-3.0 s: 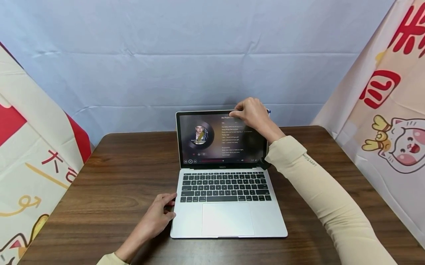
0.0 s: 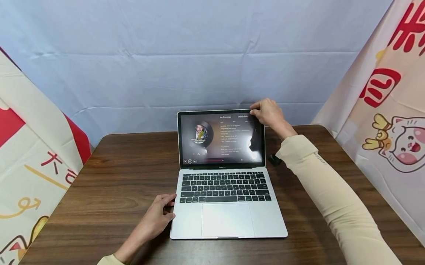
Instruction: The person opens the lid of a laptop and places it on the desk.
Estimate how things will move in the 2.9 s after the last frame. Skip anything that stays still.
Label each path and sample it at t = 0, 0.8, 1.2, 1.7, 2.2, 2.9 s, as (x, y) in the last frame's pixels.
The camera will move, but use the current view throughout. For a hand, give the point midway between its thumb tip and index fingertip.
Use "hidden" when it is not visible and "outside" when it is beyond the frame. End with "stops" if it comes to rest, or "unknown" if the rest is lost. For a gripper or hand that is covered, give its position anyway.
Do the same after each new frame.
right hand: (255, 109) (256, 110) (261, 109) (262, 110) (264, 111) (267, 111)

